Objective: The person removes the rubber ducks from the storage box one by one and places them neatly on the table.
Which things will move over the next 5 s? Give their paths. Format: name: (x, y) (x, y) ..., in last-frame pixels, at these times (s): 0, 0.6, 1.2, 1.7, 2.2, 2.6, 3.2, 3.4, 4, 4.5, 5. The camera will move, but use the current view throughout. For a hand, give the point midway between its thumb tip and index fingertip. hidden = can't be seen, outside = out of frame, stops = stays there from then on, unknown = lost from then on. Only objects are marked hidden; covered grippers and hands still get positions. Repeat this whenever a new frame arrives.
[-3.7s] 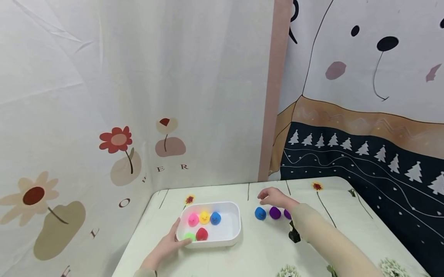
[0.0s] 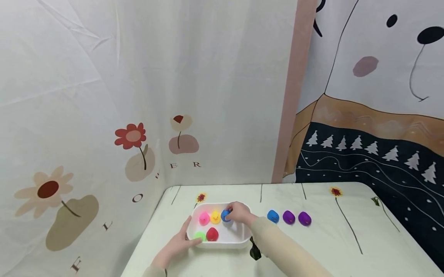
blue rubber duck: (226, 215) (231, 214) (243, 208) (260, 207) (278, 206) (293, 203) (310, 206) (314, 207) (320, 213) (321, 216) (322, 217)
right hand: (219, 216) (223, 214) (238, 209) (254, 208) (272, 206) (287, 203) (305, 206) (309, 206) (317, 212) (317, 216) (318, 217)

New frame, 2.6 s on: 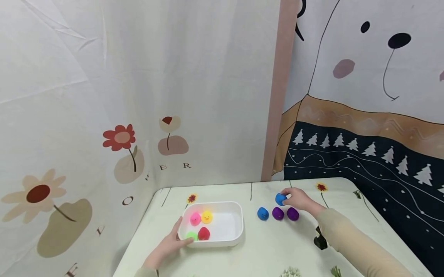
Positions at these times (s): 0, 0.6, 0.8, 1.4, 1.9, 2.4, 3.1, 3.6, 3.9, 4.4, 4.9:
blue rubber duck: (281, 199) (297, 201) (301, 202) (307, 207) (308, 211) stops
right hand: (276, 200) (293, 202) (296, 202) (304, 207) (304, 211) (305, 212) (294, 199) (263, 201) (248, 205) (224, 210) (206, 218)

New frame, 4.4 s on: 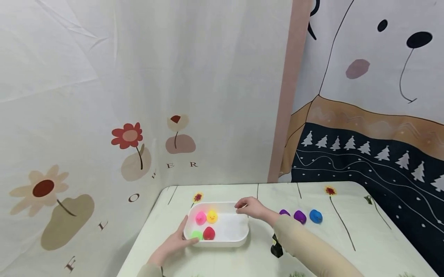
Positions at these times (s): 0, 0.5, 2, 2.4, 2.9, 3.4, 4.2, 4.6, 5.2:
red rubber duck: (209, 234) (209, 234) (209, 235) (210, 227) (215, 217) (220, 217) (234, 216) (247, 214) (260, 219)
right hand: (230, 210) (211, 217) (200, 236) (201, 228) (207, 217) (213, 217) (227, 215) (239, 213) (253, 218)

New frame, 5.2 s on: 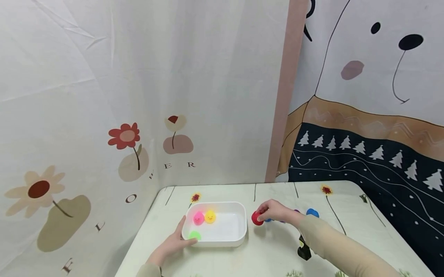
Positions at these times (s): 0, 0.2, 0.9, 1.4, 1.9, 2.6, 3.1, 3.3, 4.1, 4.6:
red rubber duck: (257, 219) (262, 220) (271, 229) stops
right hand: (251, 218) (255, 219) (264, 229) (265, 232) (264, 231) (256, 218) (237, 214) (229, 213) (206, 217) (205, 219)

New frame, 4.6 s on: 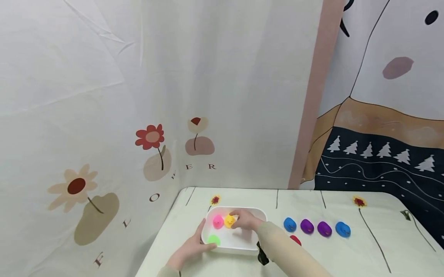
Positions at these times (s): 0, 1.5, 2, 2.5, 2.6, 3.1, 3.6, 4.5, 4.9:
yellow rubber duck: (230, 222) (235, 222) (242, 218) (248, 220) (250, 220) (262, 221) (280, 224) (307, 235) (313, 240)
right hand: (225, 223) (227, 222) (234, 217) (242, 220) (243, 220) (256, 220) (273, 222) (300, 234) (307, 239)

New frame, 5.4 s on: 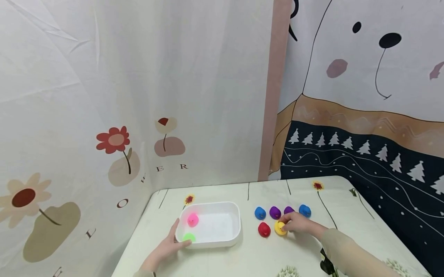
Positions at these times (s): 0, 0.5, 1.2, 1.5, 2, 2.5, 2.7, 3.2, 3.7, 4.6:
right hand: (275, 228) (275, 229) (274, 227) (268, 221) (242, 215) (213, 218) (205, 221) (190, 228) (185, 235) (181, 244)

